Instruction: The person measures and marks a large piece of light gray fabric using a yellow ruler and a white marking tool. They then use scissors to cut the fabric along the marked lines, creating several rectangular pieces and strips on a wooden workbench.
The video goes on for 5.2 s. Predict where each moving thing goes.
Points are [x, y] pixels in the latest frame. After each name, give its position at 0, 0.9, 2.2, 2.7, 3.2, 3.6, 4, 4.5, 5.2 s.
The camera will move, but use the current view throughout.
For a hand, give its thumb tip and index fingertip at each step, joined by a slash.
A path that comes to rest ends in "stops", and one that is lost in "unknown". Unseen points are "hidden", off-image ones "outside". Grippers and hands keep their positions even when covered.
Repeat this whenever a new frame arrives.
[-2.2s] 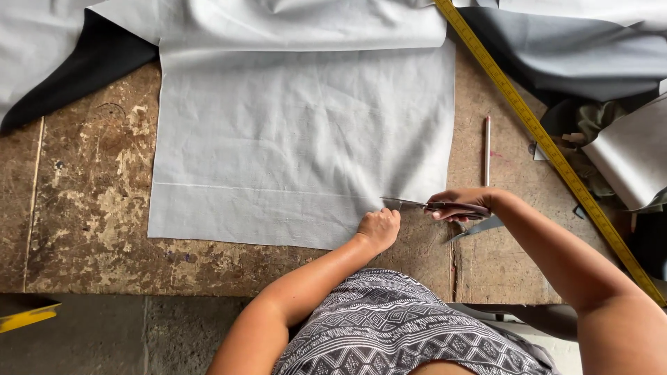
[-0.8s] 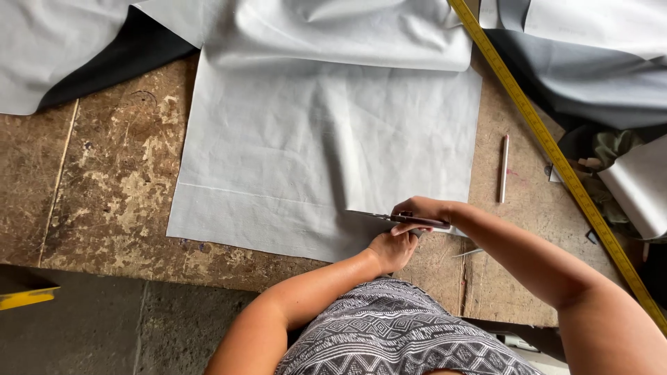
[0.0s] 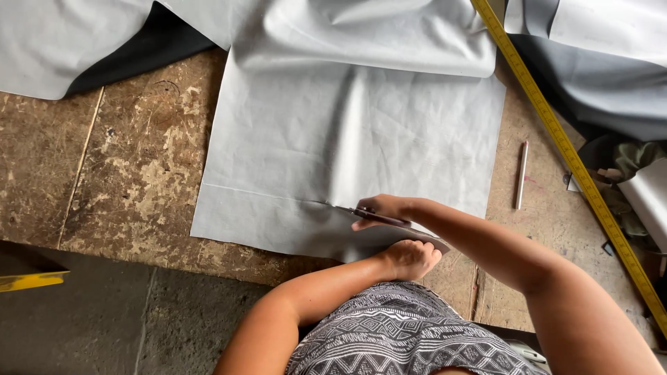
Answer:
large light gray fabric: [356, 133] [364, 133] [361, 134] [362, 113] [362, 113] [362, 113] [362, 113] [367, 119] [365, 121]
scissors: [363, 213] [312, 205] [241, 202] [398, 128] [455, 190] [486, 223] [472, 224] [497, 275] [532, 281]
gray fabric strip with black backing: hidden hidden [299, 238] [353, 170] outside [643, 107] stops
left hand: [432, 260]/[429, 258] [439, 272]/[436, 271] [426, 250]/[417, 266] [335, 106]/[343, 115] [329, 184]/[332, 183] [384, 206]/[387, 204] [444, 265]/[446, 270] [470, 256]/[465, 260] [475, 265]/[477, 269]
right hand: [355, 227]/[358, 218] [293, 220]/[308, 210] [223, 218]/[238, 205] [388, 165]/[378, 129] outside [477, 236]/[487, 215] [470, 232]/[484, 221] [485, 285]/[488, 266] [519, 297]/[514, 277]

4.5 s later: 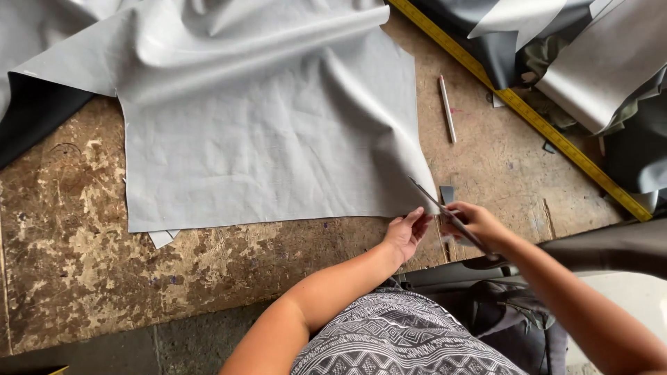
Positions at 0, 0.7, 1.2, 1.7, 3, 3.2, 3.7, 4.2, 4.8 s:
large light gray fabric: [266, 115] [265, 118] [269, 119] [271, 122] [271, 124] [275, 126] [284, 134] [296, 107] [234, 98]
scissors: [450, 216] [481, 209] [465, 212] [453, 217] [482, 155] [475, 178] stops
long yellow ruler: [516, 104] [516, 104] [516, 104] [516, 104] [516, 104] [516, 104] [494, 101] [497, 48] [308, 80]
white marking pencil: [447, 108] [447, 108] [447, 108] [447, 108] [447, 108] [447, 108] [500, 78] [530, 64] [403, 130]
left hand: [422, 207]/[421, 212] [431, 213]/[433, 216] [432, 217]/[434, 220] [433, 224]/[434, 226] [374, 246]/[381, 211] [379, 237]/[383, 212] [267, 148]/[272, 145] [161, 43]/[120, 5] [48, 40]/[32, 38]
right hand: [441, 229]/[440, 211] [471, 229]/[467, 211] [464, 233]/[456, 218] [453, 239]/[446, 227] [469, 169]/[477, 144] [466, 171]/[476, 169] [506, 109]/[504, 103] [522, 87]/[528, 83] [411, 150]/[410, 134]

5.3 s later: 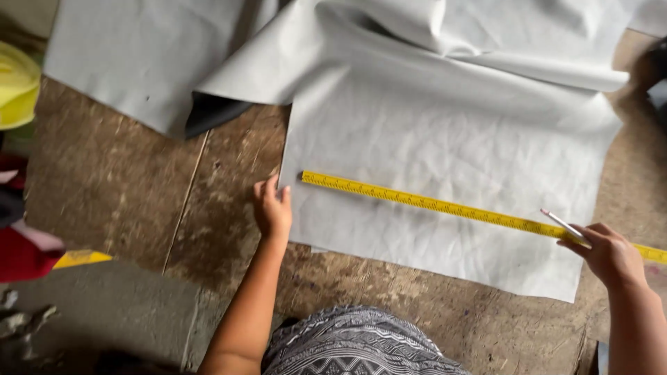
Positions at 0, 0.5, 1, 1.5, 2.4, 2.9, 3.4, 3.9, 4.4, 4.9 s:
long yellow ruler: [542, 229] [523, 249] [543, 263] [538, 261] [545, 264] [527, 169] [531, 159] [582, 155] [535, 159] [540, 159]
white marking pencil: [565, 226] [532, 226] [639, 251] [588, 261] [627, 282] [594, 201] [630, 211] [657, 177] [619, 164] [614, 160]
left hand: [286, 188]/[277, 176] [286, 182]/[282, 170] [281, 184]/[264, 167] [281, 187]/[264, 172] [278, 189]/[268, 176] [289, 115]/[280, 101] [286, 110]/[283, 104] [291, 118]/[278, 107] [287, 117]/[273, 107] [290, 118]/[285, 105]
right hand: [561, 243]/[567, 227] [534, 240]/[540, 228] [615, 245]/[633, 228] [552, 233]/[564, 224] [585, 252]/[589, 253] [568, 185]/[581, 178] [607, 192]/[612, 187] [610, 154]/[611, 144] [568, 155]/[565, 152] [566, 153]/[563, 152]

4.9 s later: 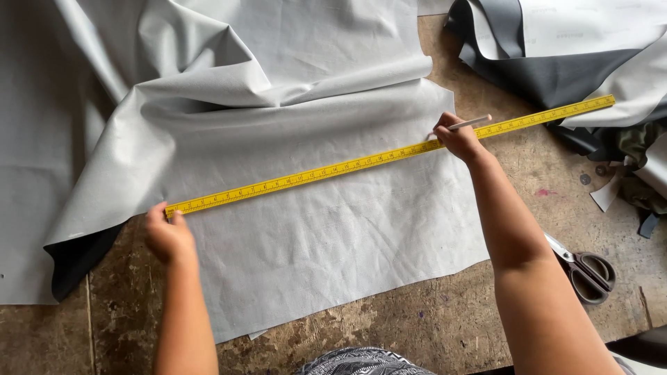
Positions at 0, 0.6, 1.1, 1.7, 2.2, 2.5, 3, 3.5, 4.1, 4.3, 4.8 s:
large light gray fabric: [315, 175] [306, 182] [330, 229] [327, 221] stops
long yellow ruler: [401, 154] [463, 239] [440, 368] [443, 372] outside outside outside [437, 369] [437, 362] [434, 353] [442, 365]
white marking pencil: [462, 124] [498, 279] outside outside outside outside [495, 301] [458, 268] [453, 186] [434, 176] [506, 201]
left hand: [179, 215]/[167, 206] [352, 292]/[355, 280] [384, 368]/[376, 341] [438, 295]/[427, 244] [432, 297]/[422, 250] [433, 301]/[425, 252] [431, 300]/[417, 251] [426, 296]/[417, 251] [429, 297]/[417, 251] [429, 296]/[417, 249] [433, 305]/[420, 247]
right hand: [433, 130]/[430, 130] [446, 247]/[482, 245] outside outside outside outside [456, 282]/[455, 278] [430, 257]/[430, 259] [427, 181]/[427, 181] [410, 175]/[411, 178] [477, 189]/[482, 188]

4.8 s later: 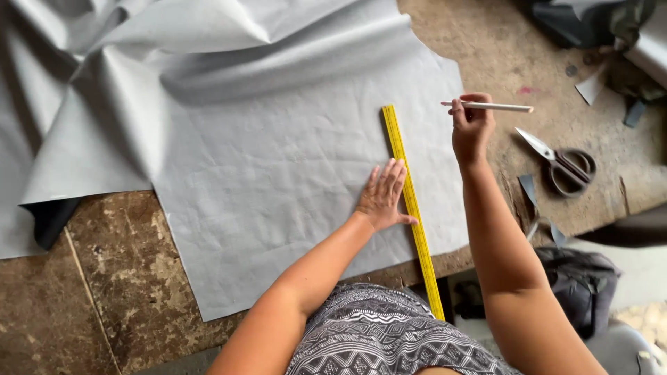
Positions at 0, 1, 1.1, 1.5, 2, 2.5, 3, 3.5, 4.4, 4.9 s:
long yellow ruler: [429, 276] [467, 266] [468, 268] [470, 280] [422, 259] outside [267, 340] [268, 349] [267, 339] [267, 339]
white marking pencil: [488, 106] [456, 106] [455, 107] [495, 240] [462, 312] [393, 242] [312, 225] [276, 250] [260, 231] [246, 213]
left hand: [419, 223]/[404, 170] [453, 209]/[436, 153] [452, 209]/[436, 153] [456, 211]/[437, 156] [397, 223]/[394, 229] outside [264, 333]/[275, 335] [260, 323]/[278, 332] stops
right hand: [458, 98]/[463, 96] [447, 99]/[440, 98] [447, 101]/[439, 99] [479, 230]/[473, 233] [446, 303]/[456, 307] [360, 243]/[355, 235] [284, 235]/[283, 229] [253, 254]/[241, 255] [253, 246]/[244, 245] [243, 228]/[246, 230]

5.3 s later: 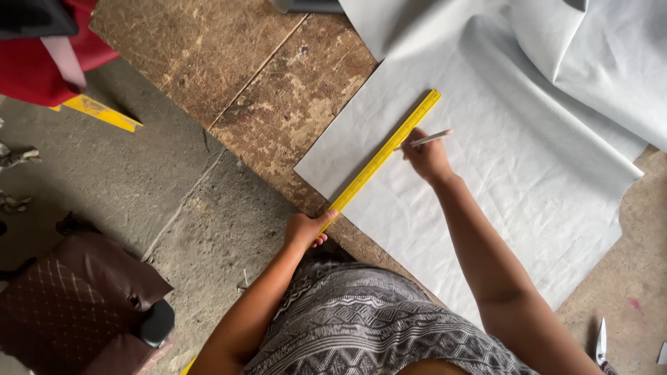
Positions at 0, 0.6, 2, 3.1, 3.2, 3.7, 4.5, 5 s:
long yellow ruler: [321, 226] [323, 226] [485, 266] [500, 265] [503, 271] [483, 253] [552, 227] [529, 192]
white marking pencil: [425, 141] [468, 83] [539, 326] [424, 160] [394, 135] [471, 228] [602, 281] [606, 261]
left hand: [335, 216]/[323, 233] [334, 217]/[323, 234] [399, 184]/[372, 145] [405, 189]/[377, 155] [408, 190]/[377, 156] [406, 186]/[374, 154] [436, 126]/[406, 94] [437, 126]/[416, 91]
right hand: [410, 145]/[409, 148] [448, 94]/[447, 94] [518, 313]/[532, 303] [412, 158]/[411, 147] [382, 133]/[379, 126] [453, 220]/[451, 220] [584, 267]/[592, 269] [587, 250]/[597, 246]

